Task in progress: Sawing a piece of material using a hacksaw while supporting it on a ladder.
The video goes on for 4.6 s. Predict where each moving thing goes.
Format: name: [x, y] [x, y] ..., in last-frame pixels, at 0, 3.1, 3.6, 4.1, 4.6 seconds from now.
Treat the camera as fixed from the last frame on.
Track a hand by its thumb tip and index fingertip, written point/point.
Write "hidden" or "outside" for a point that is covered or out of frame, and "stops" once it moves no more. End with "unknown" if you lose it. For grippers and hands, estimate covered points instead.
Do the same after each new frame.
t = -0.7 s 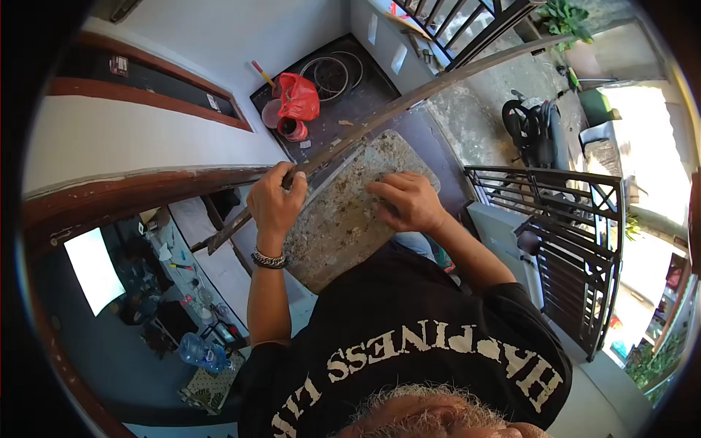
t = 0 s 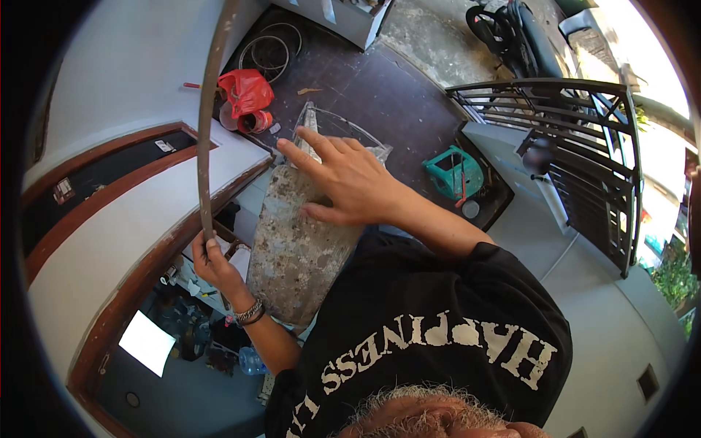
long thin wooden strip: [205, 126] hidden [388, 194] [364, 208] [356, 221]
orange-handled hacksaw: [461, 184] [454, 171] [449, 166] [449, 164] [458, 170]
right hand: [308, 200]/[290, 143] [457, 196]/[460, 193] [454, 188]/[463, 187] [453, 188]/[459, 191] [464, 186]/[463, 184]

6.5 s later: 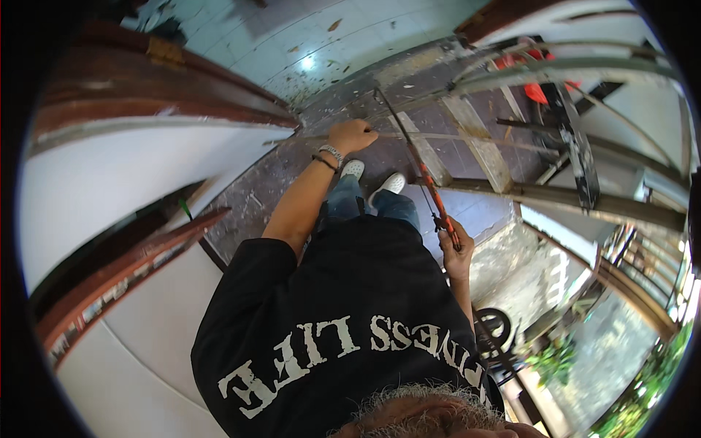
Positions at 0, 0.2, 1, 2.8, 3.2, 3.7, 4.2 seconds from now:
orange-handled hacksaw: [419, 170] [420, 153] [410, 142] [395, 150] [398, 154] [396, 120] [451, 134]
left hand: [376, 134]/[367, 134] [376, 129]/[367, 128] [368, 132]/[358, 134] [369, 140]/[358, 141] [369, 141]/[357, 141] [371, 147]/[360, 143] [366, 155]/[362, 145]
right hand: [441, 229]/[444, 216] [452, 210]/[450, 198] [448, 187]/[442, 174] [431, 196]/[429, 182] [431, 199]/[429, 186] [430, 164]/[423, 153] [486, 202]/[474, 186]

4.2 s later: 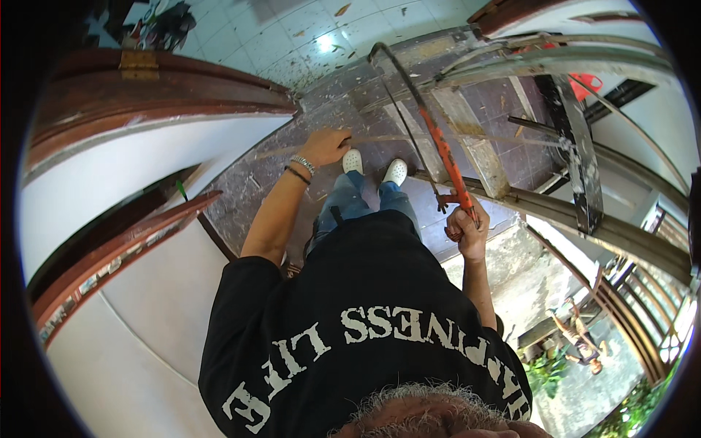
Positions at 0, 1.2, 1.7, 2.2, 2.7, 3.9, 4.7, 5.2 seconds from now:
long thin wooden strip: [405, 137] [418, 174] [436, 167] [443, 171] [432, 146] [459, 164] [449, 159] [460, 145]
orange-handled hacksaw: [430, 131] [373, 260] [380, 249] [387, 246] [394, 251] [404, 276] [399, 294] [409, 277]
left hand: [349, 148]/[347, 139] [375, 217]/[375, 205] [385, 232]/[380, 221] [416, 203]/[427, 198] [417, 151]/[426, 161] [431, 196]/[439, 193] [409, 202]/[418, 197] [439, 167]/[448, 164]
right hand: [463, 210]/[455, 190] [346, 263]/[358, 263] [343, 255]/[362, 258] [355, 259]/[371, 258] [364, 260]/[377, 259] [354, 283]/[362, 278] [352, 300]/[362, 297] [360, 288]/[366, 283]

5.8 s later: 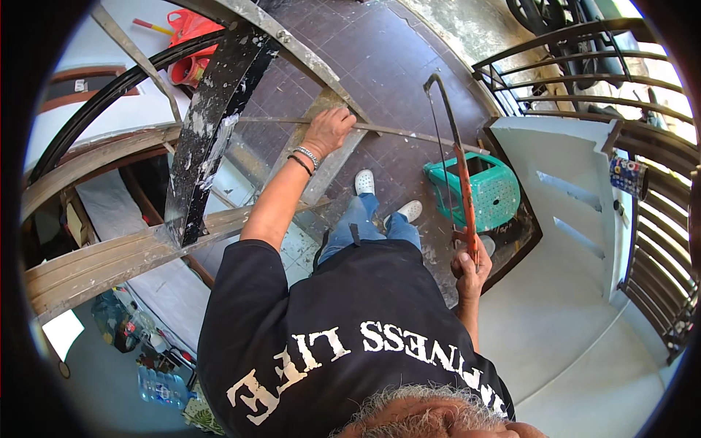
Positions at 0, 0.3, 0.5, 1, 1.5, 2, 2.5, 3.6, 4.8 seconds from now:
long thin wooden strip: [353, 125] [358, 123] [356, 124] [361, 106] [352, 107] [352, 107] [360, 106] [357, 105] [350, 100]
orange-handled hacksaw: [456, 164] [452, 166] [446, 170] [436, 146] [421, 132] [440, 125] [461, 130] [420, 135] [415, 118]
left hand: [349, 129]/[350, 123] [350, 126]/[352, 120] [357, 128]/[358, 118] [376, 105]/[376, 102] [376, 113]/[370, 106] [379, 115]/[374, 95] [392, 109]/[382, 90] [367, 108]/[316, 86] [369, 104]/[326, 85]
right hand: [465, 251]/[469, 226] [459, 253]/[463, 227] [464, 255]/[459, 230] [461, 224]/[452, 204] [459, 210]/[453, 191] [470, 205]/[466, 186] [482, 217]/[479, 197] [454, 204]/[448, 187] [465, 185]/[455, 170]

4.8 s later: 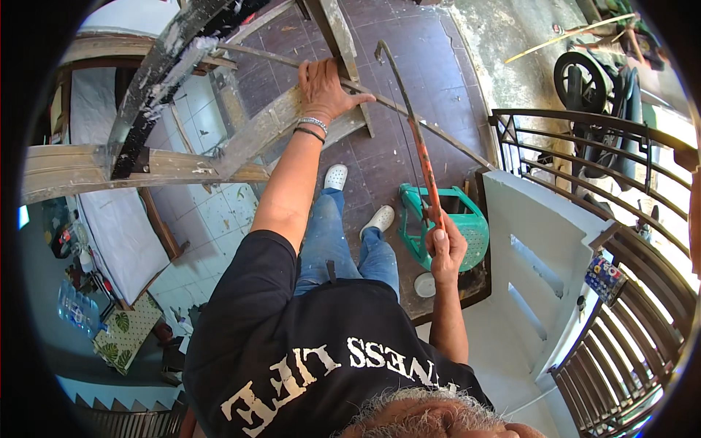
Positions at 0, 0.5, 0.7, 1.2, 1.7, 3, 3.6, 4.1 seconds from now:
orange-handled hacksaw: [416, 134] [423, 128] [417, 126] [415, 121] [414, 113] [414, 138] [415, 139] [416, 145]
right hand: [440, 226]/[434, 205] [443, 220]/[434, 198] [436, 211]/[427, 191] [433, 206]/[425, 187] [429, 197]/[420, 180] [430, 216]/[419, 205] [433, 213]/[421, 205] [434, 223]/[422, 214]

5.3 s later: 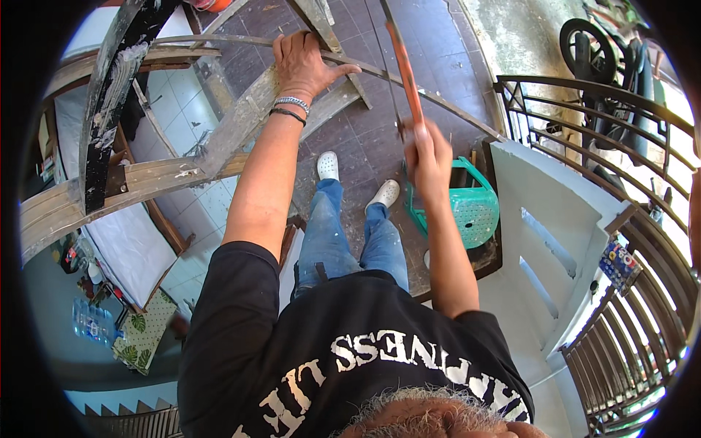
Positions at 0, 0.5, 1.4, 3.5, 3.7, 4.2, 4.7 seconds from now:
orange-handled hacksaw: [400, 49] [402, 74] [411, 122] [390, 79] [404, 80] [411, 112] [407, 97]
left hand: [359, 72]/[318, 38] [358, 73]/[317, 41] [356, 73]/[316, 41] [340, 65]/[312, 31] [350, 68]/[316, 32] [357, 69]/[321, 29] [351, 63]/[313, 33]
right hand: [423, 129]/[406, 128] [425, 151]/[410, 148] [430, 207]/[417, 196] [411, 139]/[398, 132] [426, 169]/[411, 159] [435, 206]/[420, 195] [432, 182]/[416, 174]

